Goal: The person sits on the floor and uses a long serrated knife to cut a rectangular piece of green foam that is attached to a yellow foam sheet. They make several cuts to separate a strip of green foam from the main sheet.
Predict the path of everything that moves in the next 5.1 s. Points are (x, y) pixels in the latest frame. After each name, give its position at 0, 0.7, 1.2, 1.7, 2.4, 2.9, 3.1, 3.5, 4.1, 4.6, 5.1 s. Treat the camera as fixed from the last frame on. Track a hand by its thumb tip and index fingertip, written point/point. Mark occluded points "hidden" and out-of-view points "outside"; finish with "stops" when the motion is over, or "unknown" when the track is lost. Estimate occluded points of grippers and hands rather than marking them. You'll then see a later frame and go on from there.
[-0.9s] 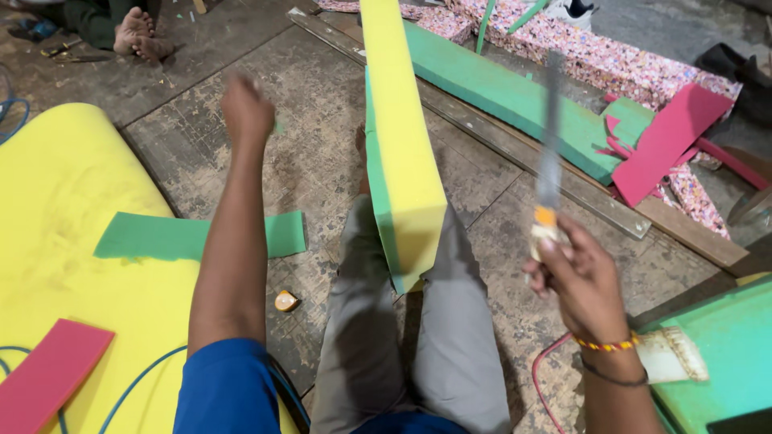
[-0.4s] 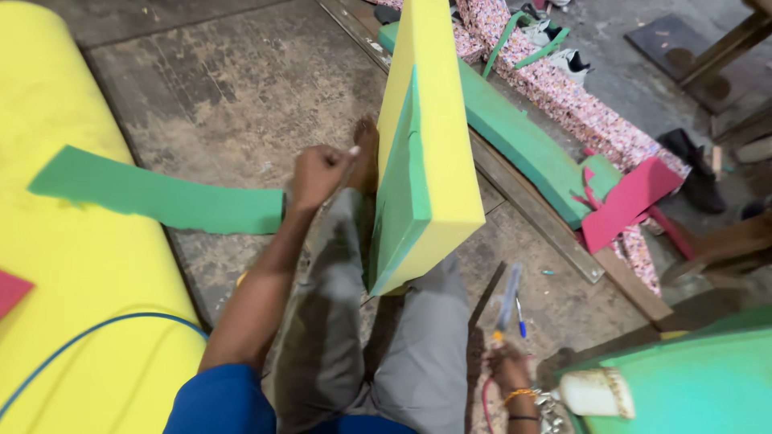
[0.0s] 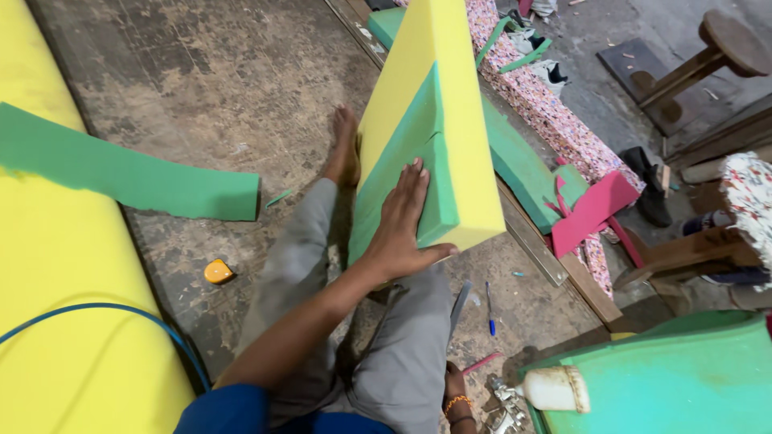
yellow foam block with green foam layer: (422, 139) (451, 165) (459, 174) (413, 169) (393, 189) (401, 185) (395, 183) (375, 204) (363, 197) (352, 195) (360, 186)
left hand: (454, 251)/(422, 170) (401, 283)/(388, 247) (358, 233)/(343, 229) (419, 287)/(357, 250) (442, 342)/(422, 281) (284, 169)/(264, 164) (267, 186)/(243, 181) (234, 261)/(202, 247) (221, 262)/(198, 246) (217, 262)/(192, 242) (218, 244)/(192, 236)
right hand: (434, 360)/(431, 354) (478, 249)/(534, 249) (537, 239)/(540, 228) (538, 239)/(519, 219) (489, 240)/(476, 232) (494, 250)/(484, 241) (510, 249)/(494, 246) (484, 246)/(491, 238) (380, 166)/(392, 147) (375, 144)/(391, 129) (352, 327)/(372, 274)

